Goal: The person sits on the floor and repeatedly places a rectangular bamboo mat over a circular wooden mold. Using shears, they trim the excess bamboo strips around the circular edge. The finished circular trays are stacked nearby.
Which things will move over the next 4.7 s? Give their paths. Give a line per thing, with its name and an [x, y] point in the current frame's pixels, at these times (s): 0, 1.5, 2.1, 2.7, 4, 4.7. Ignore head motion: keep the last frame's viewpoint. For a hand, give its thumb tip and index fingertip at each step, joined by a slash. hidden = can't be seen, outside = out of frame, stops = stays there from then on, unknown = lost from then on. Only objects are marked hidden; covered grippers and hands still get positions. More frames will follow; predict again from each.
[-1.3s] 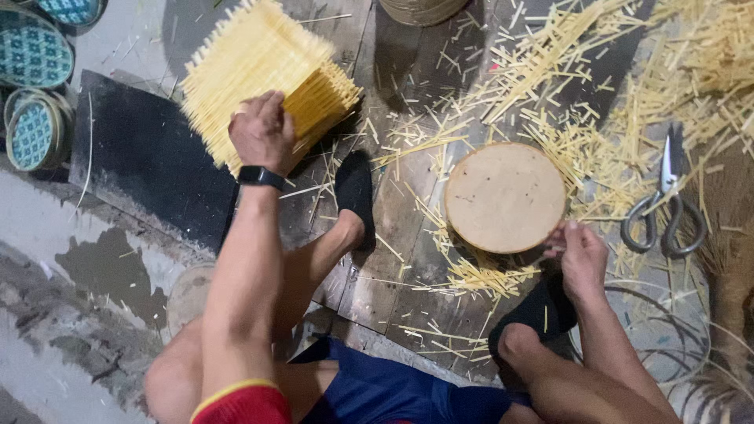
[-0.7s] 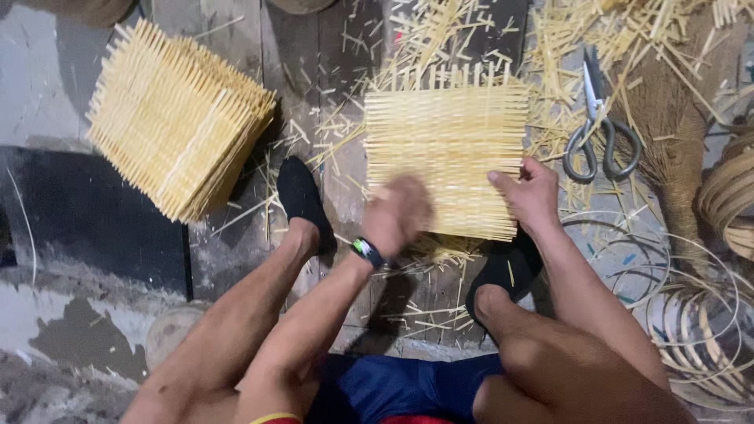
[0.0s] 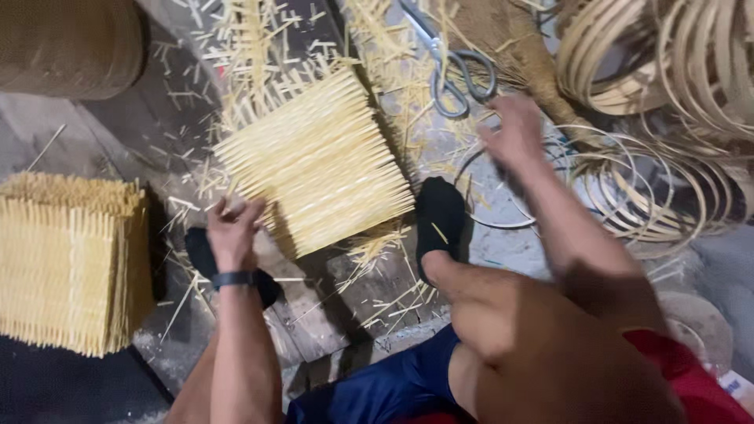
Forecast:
thin bamboo hoop: hidden [305, 191] [308, 185] [320, 178] [317, 184] [318, 176]
left hand: [261, 203]/[229, 196] [218, 212]/[242, 228] [218, 185]/[238, 195] [268, 202]/[260, 198] [261, 184]/[254, 177] [281, 133]/[278, 123]
right hand: [482, 127]/[491, 106] [387, 133]/[368, 144] [364, 144]/[365, 147] [366, 152]/[367, 144] [352, 189]/[349, 147] [318, 245]/[302, 205]

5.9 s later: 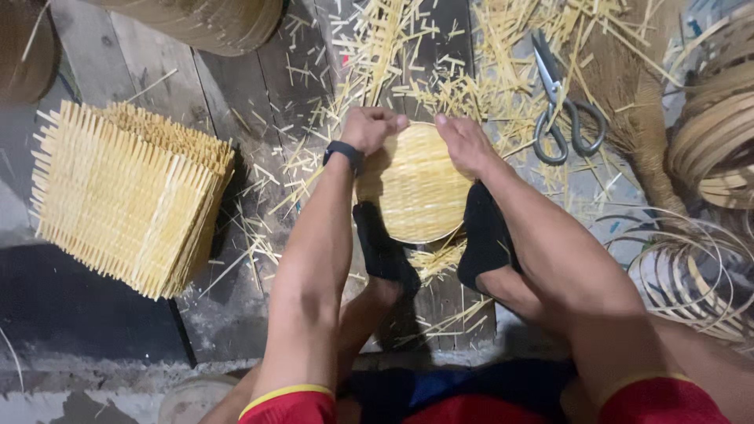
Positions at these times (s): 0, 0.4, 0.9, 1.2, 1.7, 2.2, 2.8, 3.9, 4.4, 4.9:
woven bamboo mat: [418, 183] [419, 181] [421, 185] [426, 177] [439, 176] [431, 213] [434, 192] [435, 184] [442, 187] [441, 190]
thin bamboo hoop: [418, 183] [419, 181] [422, 182] [422, 179] [438, 169] hidden hidden hidden hidden hidden
round wooden mold: hidden hidden hidden hidden [436, 190] [432, 217] [432, 194] [432, 182] [440, 186] [441, 188]
large metal shears: [558, 101] [558, 101] [558, 101] [558, 101] [558, 101] [558, 101] [558, 101] [537, 154] [512, 160] [497, 152]
left hand: [404, 122]/[396, 126] [368, 142]/[350, 133] [365, 157]/[353, 159] [406, 123]/[399, 117] [404, 178]/[405, 151] [374, 241]/[377, 223] [338, 208]/[331, 196] [449, 211]/[422, 153] [447, 221]/[436, 158] [448, 218]/[449, 163]
right hand: [440, 119]/[443, 138] [364, 130]/[376, 129] [386, 172]/[393, 109] [404, 226]/[392, 204] [514, 195]/[500, 179] [454, 238]/[443, 190] [421, 215]/[396, 181] [542, 188]/[556, 175] [529, 170]/[532, 157] [523, 162]/[527, 146]

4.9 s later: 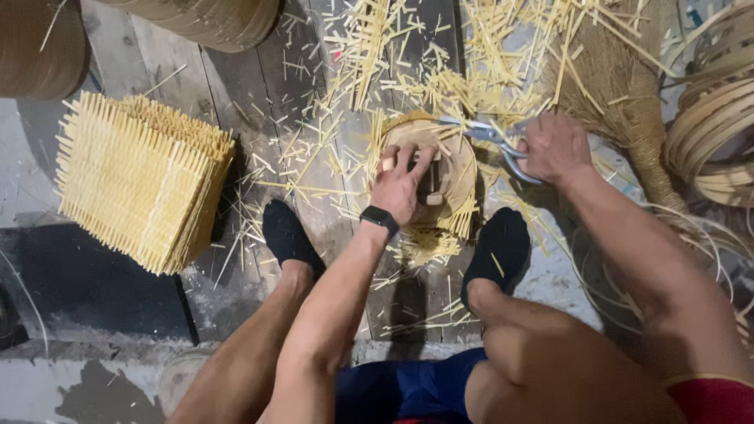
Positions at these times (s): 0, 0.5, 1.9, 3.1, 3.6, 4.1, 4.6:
large metal shears: [495, 135] [492, 132] [489, 143] [489, 141] [495, 139] [478, 134] [464, 134]
left hand: [434, 203]/[434, 146] [431, 191]/[404, 142] [450, 179]/[377, 158] [449, 190]/[390, 150] [439, 208]/[404, 142] [420, 218]/[427, 146] [432, 209]/[404, 144]
right hand: [520, 146]/[527, 129] [501, 148]/[522, 126] [499, 169]/[531, 143] [514, 152]/[531, 143] [512, 156]/[531, 144] [493, 147]/[512, 134] [490, 154]/[515, 154]

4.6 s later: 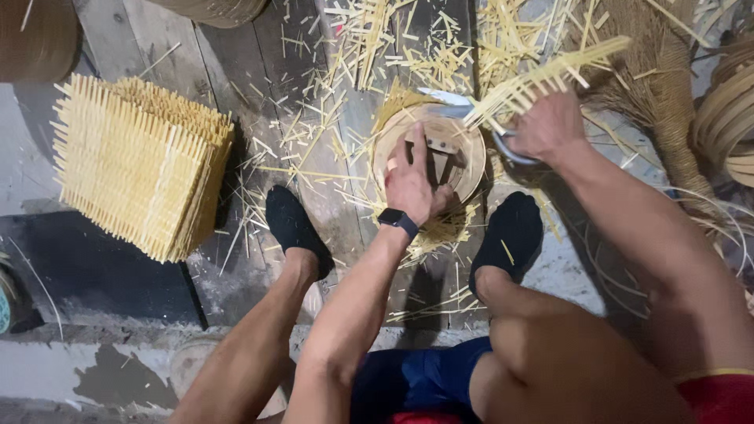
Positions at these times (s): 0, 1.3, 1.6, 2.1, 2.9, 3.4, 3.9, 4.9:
woven bamboo mat: [426, 155] [424, 164] [425, 169] [431, 169] [449, 185] [450, 179] [434, 158] [435, 132]
thin bamboo hoop: hidden hidden hidden [431, 169] [449, 185] [450, 179] [434, 158] [435, 132]
round wooden mold: [429, 159] [426, 165] [427, 170] [432, 174] [449, 190] [448, 182] [433, 159] [453, 156]
large metal shears: [481, 113] [492, 118] [482, 118] [581, 82] [572, 89] stops
left hand: [445, 194]/[415, 126] [445, 196]/[441, 147] [439, 203]/[448, 158] [418, 146]/[406, 127] [428, 135]/[420, 130] [398, 185]/[392, 189] [410, 196]/[414, 200] [403, 156]/[407, 139]
right hand: [510, 134]/[537, 132] [519, 121]/[539, 112] [506, 126]/[528, 102] [559, 114]/[606, 88] [484, 153]/[491, 143] [500, 177]/[503, 178] [482, 180]/[480, 183] [444, 183]/[470, 136]

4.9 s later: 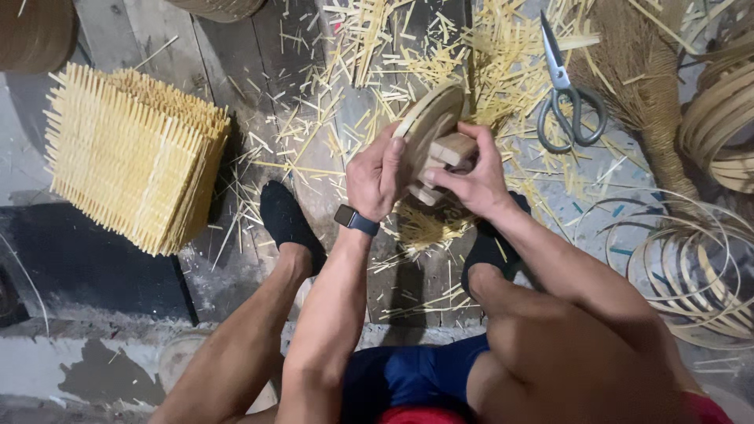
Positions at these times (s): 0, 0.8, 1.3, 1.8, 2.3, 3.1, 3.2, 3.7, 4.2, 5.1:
woven bamboo mat: [424, 124] [356, 133] [398, 141] [412, 156] [411, 161] [417, 142] [422, 122] outside outside hidden
thin bamboo hoop: [424, 124] [356, 133] [398, 141] [412, 156] [411, 161] [417, 142] [422, 122] outside outside hidden
round wooden mold: [441, 147] [420, 166] [451, 186] hidden hidden hidden [384, 149] stops
woven bamboo mat: [127, 159] [127, 159] [127, 159] [127, 159] [127, 159] [127, 159] [127, 159] [127, 159] [127, 159] [100, 176]
left hand: [392, 146]/[396, 130] [276, 122]/[302, 121] [325, 108]/[342, 115] [352, 120]/[353, 118] [364, 195]/[361, 203] [421, 223]/[434, 194] [396, 207]/[416, 181] outside outside [158, 208]/[149, 196]
right hand: [432, 175]/[457, 130] [505, 159]/[485, 149] [482, 188]/[482, 161] [473, 155]/[476, 142] [470, 173]/[476, 160] [473, 192]/[476, 186] [478, 199]/[482, 194] [488, 193]/[488, 190] [487, 187]/[488, 185] [463, 158]/[457, 167]

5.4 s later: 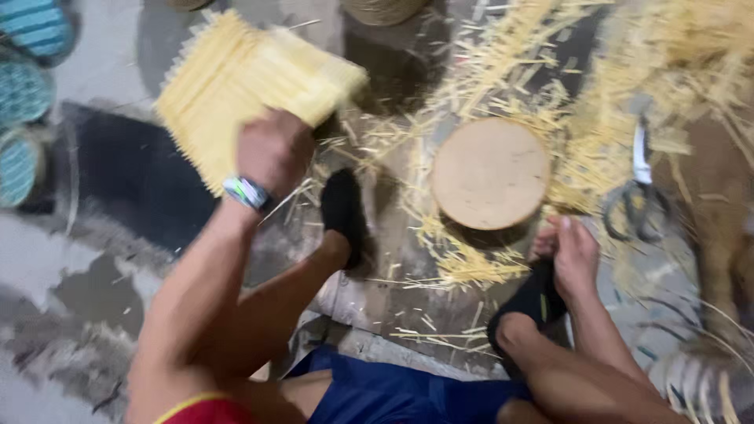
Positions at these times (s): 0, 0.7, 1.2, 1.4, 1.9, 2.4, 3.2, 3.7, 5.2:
woven bamboo mat: [283, 88] [502, 177] [504, 174] [516, 183] [516, 183] [516, 183] [516, 183] [516, 183] [525, 181]
thin bamboo hoop: hidden hidden hidden hidden hidden [665, 170] [523, 183] [509, 187] [514, 188]
left hand: [296, 136]/[293, 140] [444, 173]/[434, 171] [444, 156]/[421, 141] [425, 143]/[406, 128] [418, 142]/[410, 131] [517, 115]/[560, 129] [444, 149]/[455, 158] [451, 176]/[445, 169] [517, 134]/[519, 126]
right hand: [564, 221]/[549, 221] [553, 199]/[563, 191] outside outside outside outside [620, 185]/[608, 181] [569, 194]/[575, 181] [456, 235]/[476, 195]

